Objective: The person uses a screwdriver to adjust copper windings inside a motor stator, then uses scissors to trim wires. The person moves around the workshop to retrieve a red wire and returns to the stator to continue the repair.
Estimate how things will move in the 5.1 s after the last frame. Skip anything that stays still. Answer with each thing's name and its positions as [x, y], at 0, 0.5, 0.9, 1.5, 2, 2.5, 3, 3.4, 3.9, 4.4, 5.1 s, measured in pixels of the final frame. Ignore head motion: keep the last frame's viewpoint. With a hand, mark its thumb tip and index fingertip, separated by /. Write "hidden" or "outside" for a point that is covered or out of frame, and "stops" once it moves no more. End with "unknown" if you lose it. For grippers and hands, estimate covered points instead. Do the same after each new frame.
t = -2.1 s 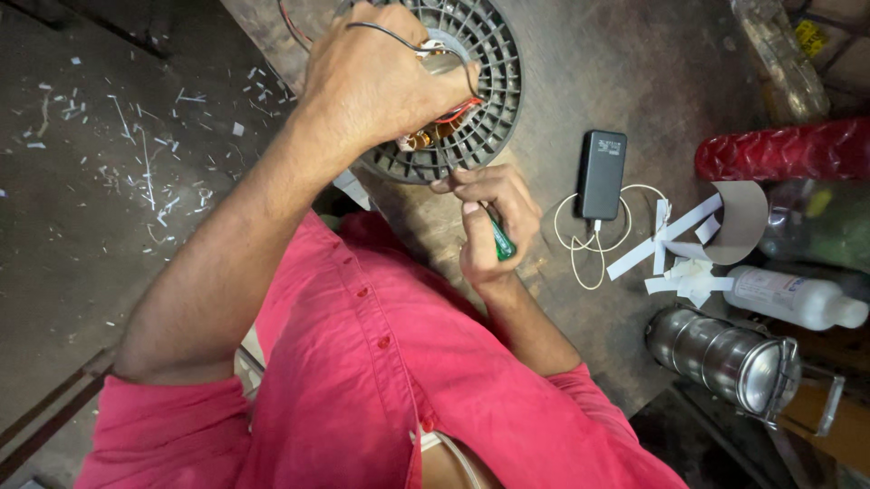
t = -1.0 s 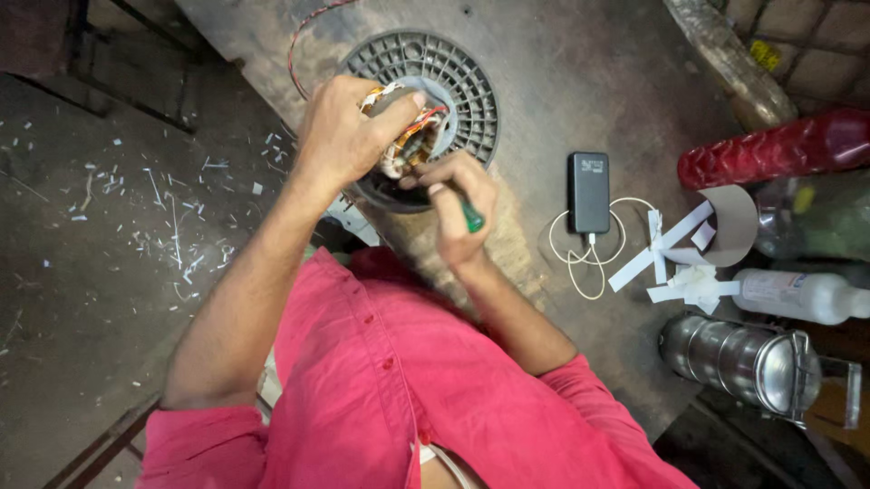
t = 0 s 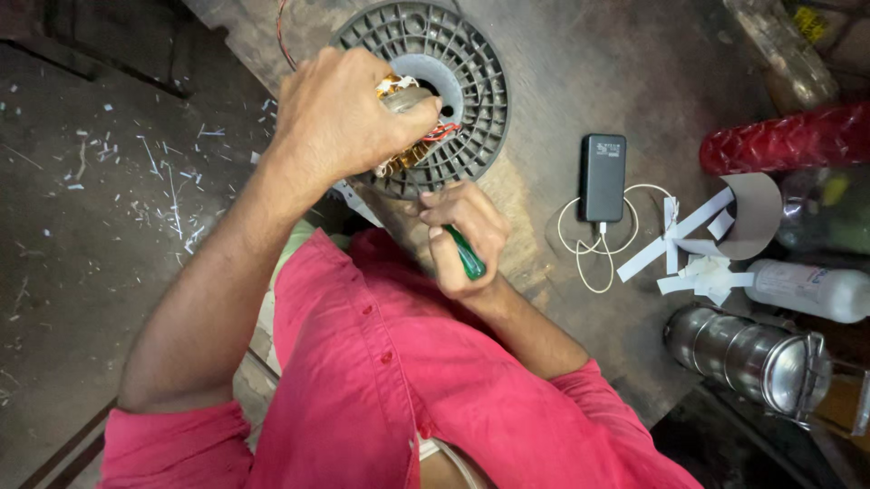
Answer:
copper-wound motor stator: [404, 122] [404, 120] [400, 119] [414, 116] [412, 117] [409, 115] [417, 115] [419, 112] [421, 114] [420, 115] [409, 120]
green-handled screwdriver: [455, 240] [450, 220] [446, 210] [469, 235] [471, 231] [464, 221] [467, 225] [479, 230] [476, 222] [471, 221] [460, 244]
left hand: [426, 102]/[385, 99] [420, 97]/[381, 103] [420, 97]/[380, 97] [438, 93]/[386, 79] [437, 99]/[387, 86] [443, 93]/[388, 73] [444, 91]/[395, 68] [444, 92]/[395, 70] [451, 93]/[404, 64] [453, 94]/[404, 89] [432, 92]/[382, 107]
right hand: [437, 231]/[431, 216] [428, 207]/[425, 196] [424, 201]/[421, 191] [450, 222]/[442, 214] [451, 216]/[444, 205] [436, 201]/[434, 195] [445, 214]/[438, 204] [461, 214]/[447, 204] [451, 208]/[446, 195] [445, 205]/[440, 201] [445, 234]/[433, 223]

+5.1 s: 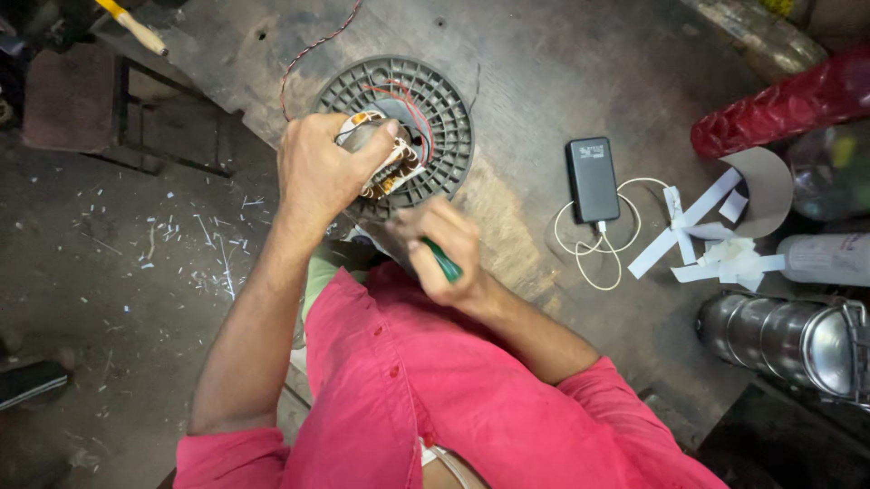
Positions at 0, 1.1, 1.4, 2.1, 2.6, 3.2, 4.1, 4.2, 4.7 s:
copper-wound motor stator: [379, 153] [384, 149] [387, 150] [390, 147] [388, 143] [386, 149] [397, 143] stops
green-handled screwdriver: [432, 250] [436, 220] [436, 236] [446, 237] [435, 227] [429, 219] [424, 221] [424, 231] [440, 237]
black power bank with white cable: [593, 179] [593, 179] [593, 179] [593, 179] [593, 179] [621, 162] [661, 170] stops
left hand: [391, 127]/[357, 147] [398, 117]/[370, 134] [410, 124]/[376, 137] [408, 124]/[373, 141] [407, 119]/[381, 134] [400, 128]/[371, 140] [419, 119]/[390, 124] [422, 121]/[389, 122] [426, 119]/[393, 114]
right hand: [419, 243]/[407, 235] [418, 212]/[413, 209] [423, 228]/[411, 220] [432, 228]/[422, 220] [426, 235]/[418, 210] [600, 191]/[586, 158] [394, 229]/[396, 198] [404, 227]/[403, 212] [427, 234]/[422, 215]

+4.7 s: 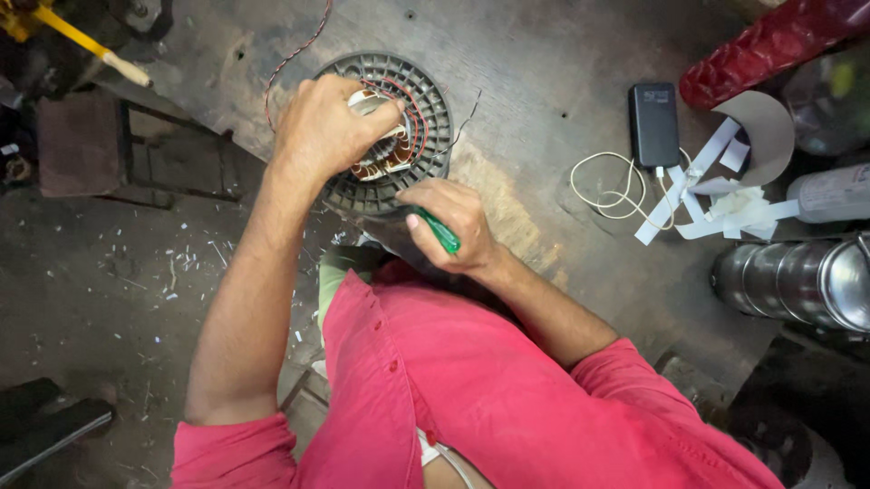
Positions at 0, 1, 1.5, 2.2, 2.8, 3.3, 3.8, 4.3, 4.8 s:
copper-wound motor stator: [378, 133] [378, 130] [382, 131] [382, 132] [381, 130] [380, 131] [381, 130] [361, 144] [369, 144]
green-handled screwdriver: [428, 220] [428, 203] [448, 221] [428, 204] [444, 220] [443, 214] [430, 193] [414, 227] [438, 224]
left hand: [396, 105]/[367, 107] [395, 105]/[370, 109] [392, 100]/[369, 103] [394, 102]/[367, 109] [393, 98]/[365, 109] [395, 102]/[363, 114] [394, 100]/[361, 108] [368, 119]/[344, 135] [378, 113]/[351, 122]
right hand: [414, 218]/[407, 200] [409, 193]/[399, 183] [429, 207]/[408, 192] [407, 195]/[396, 183] [425, 210]/[406, 198] [422, 203]/[404, 193] [410, 197]/[393, 178] [396, 222]/[384, 212] [418, 218]/[403, 208]

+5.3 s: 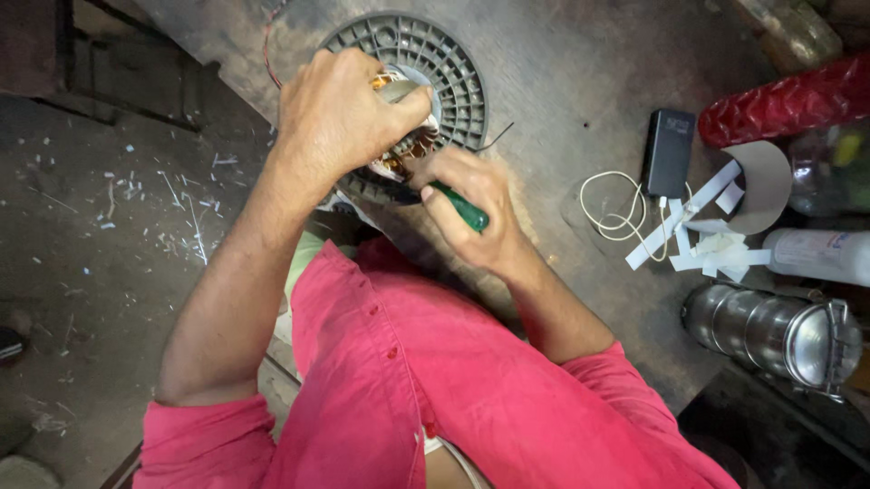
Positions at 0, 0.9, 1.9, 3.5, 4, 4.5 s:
green-handled screwdriver: [453, 200] [455, 223] [465, 225] [479, 206] [474, 213] [467, 220]
left hand: [415, 91]/[379, 94] [425, 95]/[380, 101] [428, 96]/[385, 93] [428, 89]/[394, 69] unknown
right hand: [432, 194]/[424, 189] [435, 211]/[424, 197] [445, 210]/[431, 200] [470, 185]/[458, 176] [450, 190]/[431, 187] [444, 202]/[430, 192]

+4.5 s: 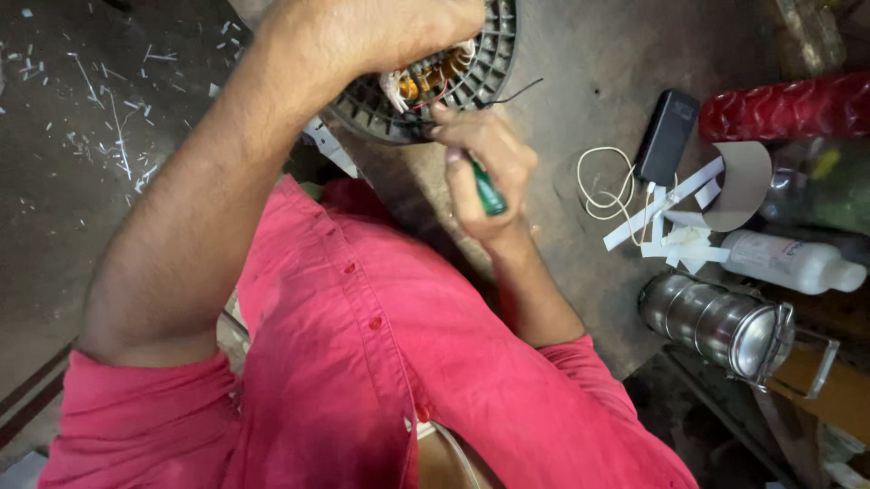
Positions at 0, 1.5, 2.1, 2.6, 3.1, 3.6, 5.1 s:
copper-wound motor stator: [426, 57] [426, 50] [434, 48] [439, 50] [433, 56] [438, 44] outside
green-handled screwdriver: [478, 177] [435, 182] [462, 200] [479, 196] [487, 153] [487, 181] [516, 195]
left hand: [464, 21]/[444, 26] [462, 24]/[403, 27] [470, 9]/[415, 6] [480, 18]/outside outside [476, 11]/outside [421, 24]/outside
right hand: [454, 151]/[440, 136] [413, 158]/[410, 138] [442, 176]/[435, 159] [460, 169]/[451, 149] [463, 141]/[458, 127] [467, 163]/[458, 148] [507, 202]/[520, 186]

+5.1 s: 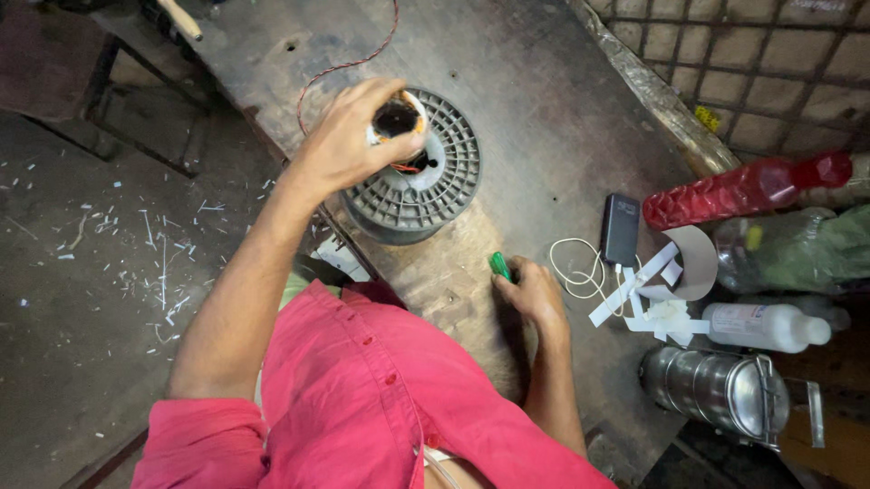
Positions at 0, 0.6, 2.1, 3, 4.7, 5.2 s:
copper-wound motor stator: [397, 125] [411, 127] [419, 142] [426, 138] hidden hidden
left hand: [418, 150]/[399, 86] [432, 165]/[409, 90] [390, 183]/[418, 145] [440, 195]/[452, 191] unknown
right hand: [497, 281]/[507, 269] [499, 272]/[508, 264] [501, 269]/[512, 266] [498, 266]/[510, 260] [479, 468]/[512, 488] [482, 471]/[492, 468]

